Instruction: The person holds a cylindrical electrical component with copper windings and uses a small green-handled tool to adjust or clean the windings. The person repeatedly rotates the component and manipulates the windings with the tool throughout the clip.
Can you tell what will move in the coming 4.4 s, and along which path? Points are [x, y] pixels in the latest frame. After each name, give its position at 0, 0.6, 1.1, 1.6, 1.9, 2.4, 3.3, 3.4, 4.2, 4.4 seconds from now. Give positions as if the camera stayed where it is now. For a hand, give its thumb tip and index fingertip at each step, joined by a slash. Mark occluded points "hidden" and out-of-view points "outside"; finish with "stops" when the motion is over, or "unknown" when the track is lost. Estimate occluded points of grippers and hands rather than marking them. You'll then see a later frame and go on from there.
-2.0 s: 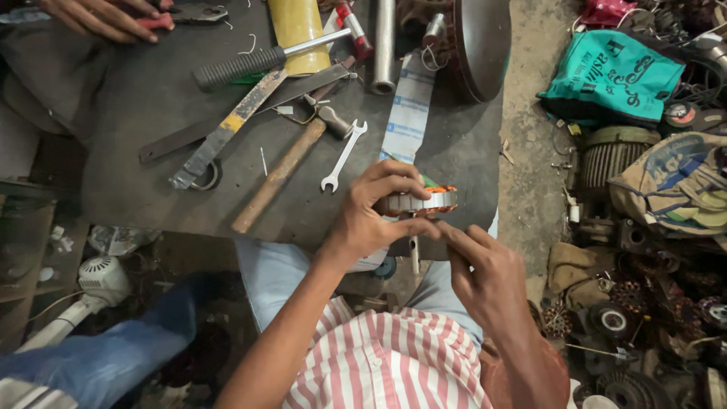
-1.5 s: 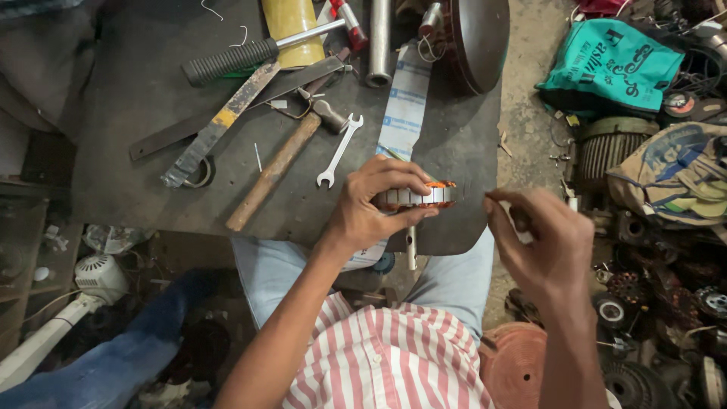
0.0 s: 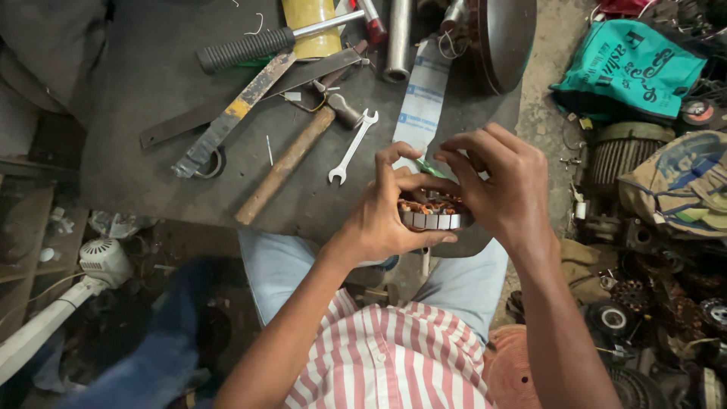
copper-wound stator with metal shaft: [432, 215] [429, 198] [433, 205] [435, 200] [436, 190] [441, 182] [440, 190] [439, 192] [440, 187] [446, 186]
left hand: [452, 237]/[412, 154] [442, 217]/[406, 154] [448, 221]/[446, 184] [444, 235]/[446, 185] [442, 215]/[440, 172] [432, 166]/[437, 147] [422, 169]/[436, 151] [423, 171]/[438, 151] [439, 186]/[440, 158] [446, 189]/[446, 161]
right hand: [446, 154]/[448, 145] [485, 211]/[480, 202] [456, 238]/[449, 223] [471, 250]/[458, 222] [463, 247]/[448, 207] [459, 246]/[449, 197] [456, 260]/[442, 212] [454, 261]/[441, 212] [446, 259]/[438, 231] [435, 249]/[442, 233]

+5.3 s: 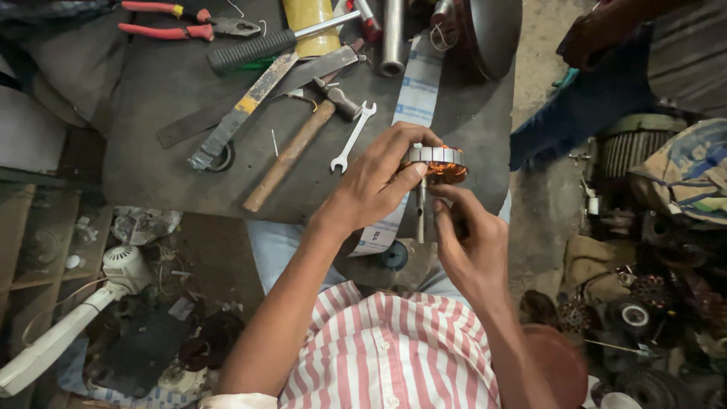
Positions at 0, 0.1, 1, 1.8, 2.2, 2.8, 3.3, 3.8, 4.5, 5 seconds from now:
copper-wound stator with metal shaft: [429, 162] [428, 162] [425, 149] [424, 147] [425, 147] [428, 152] [437, 151] stops
left hand: [423, 164]/[432, 140] [423, 164]/[432, 140] [423, 149]/[426, 119] [434, 146]/[430, 114] [429, 149]/[428, 118] [431, 150]/[422, 124] [433, 147]/[430, 125] [437, 150]/[435, 127] [437, 158]/[427, 136] [439, 136]/[422, 131]
right hand: [439, 205]/[437, 188] [438, 207]/[436, 188] [447, 207]/[446, 189] [430, 220]/[439, 205] [426, 220]/[436, 203] [417, 227]/[431, 203] [424, 227]/[439, 204] [431, 225]/[443, 204] [423, 229]/[437, 205] [425, 227]/[441, 202]

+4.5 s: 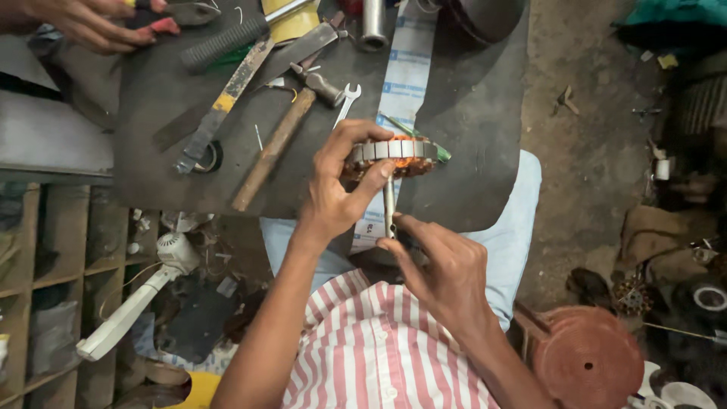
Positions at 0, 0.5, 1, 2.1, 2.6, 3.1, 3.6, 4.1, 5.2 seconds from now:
copper-wound stator with metal shaft: [389, 157] [391, 152] [397, 149] [395, 152] [399, 152] [396, 150] [395, 146] [384, 149] [373, 147]
left hand: [389, 164]/[381, 137] [388, 138]/[376, 131] [402, 157]/[376, 122] [402, 149]/[391, 105] [409, 155]/[415, 132] [417, 144]/[406, 118] [417, 146]/[410, 117] [370, 146]/[380, 112] [375, 156]/[382, 117]
right hand: [383, 244]/[399, 215] [386, 241]/[403, 212] [390, 235]/[408, 211] [390, 240]/[406, 215] [391, 239]/[407, 211] [392, 239]/[407, 212] [397, 237]/[408, 209] [395, 230]/[405, 205] [451, 206]/[453, 189]

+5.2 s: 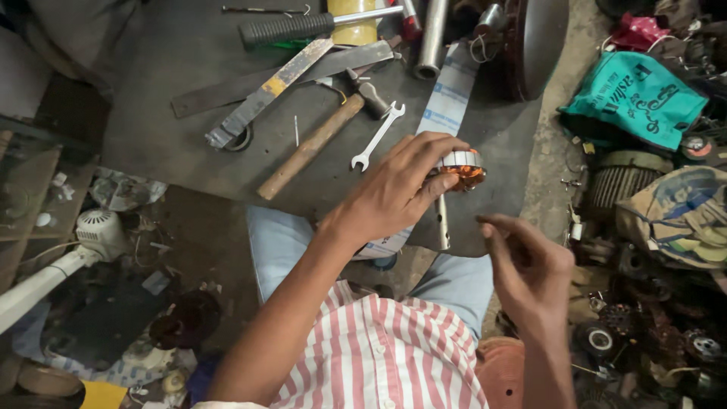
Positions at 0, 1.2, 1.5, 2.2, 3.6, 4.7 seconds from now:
copper-wound stator with metal shaft: [449, 170] [450, 185] [448, 191] [450, 180] [461, 192] [457, 196]
left hand: [454, 179]/[460, 146] [468, 204]/[456, 139] [476, 212]/[442, 120] [470, 196]/[447, 123] [473, 210]/[477, 194] [473, 218]/[461, 172]
right hand: [488, 231]/[488, 217] [484, 149]/[497, 145] [477, 149]/[498, 145] [511, 191]/[513, 186] [507, 172]/[519, 167] [488, 157]/[494, 148]

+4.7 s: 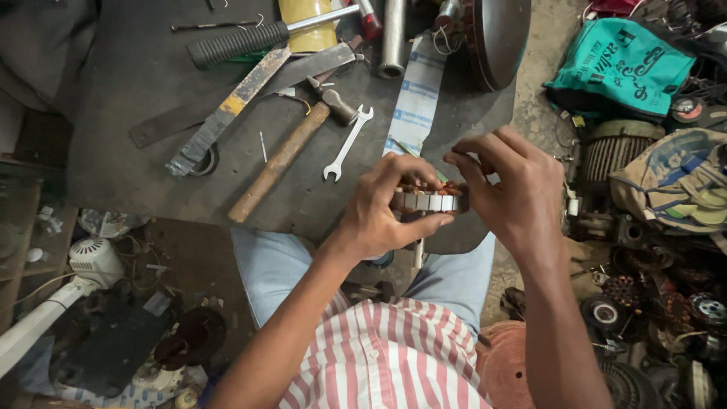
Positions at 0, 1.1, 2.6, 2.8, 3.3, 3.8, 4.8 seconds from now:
left hand: [447, 220]/[429, 176] [443, 214]/[414, 148] [439, 222]/[443, 183] [443, 214]/[444, 178] [446, 214]/[445, 182] [449, 221]/[436, 172] [439, 204]/[422, 147]
right hand: [455, 159]/[460, 149] [460, 228]/[457, 212] [470, 237]/[453, 210] [472, 239]/[456, 211] [490, 191]/[500, 185] [459, 176]/[472, 168] [458, 217]/[450, 202]

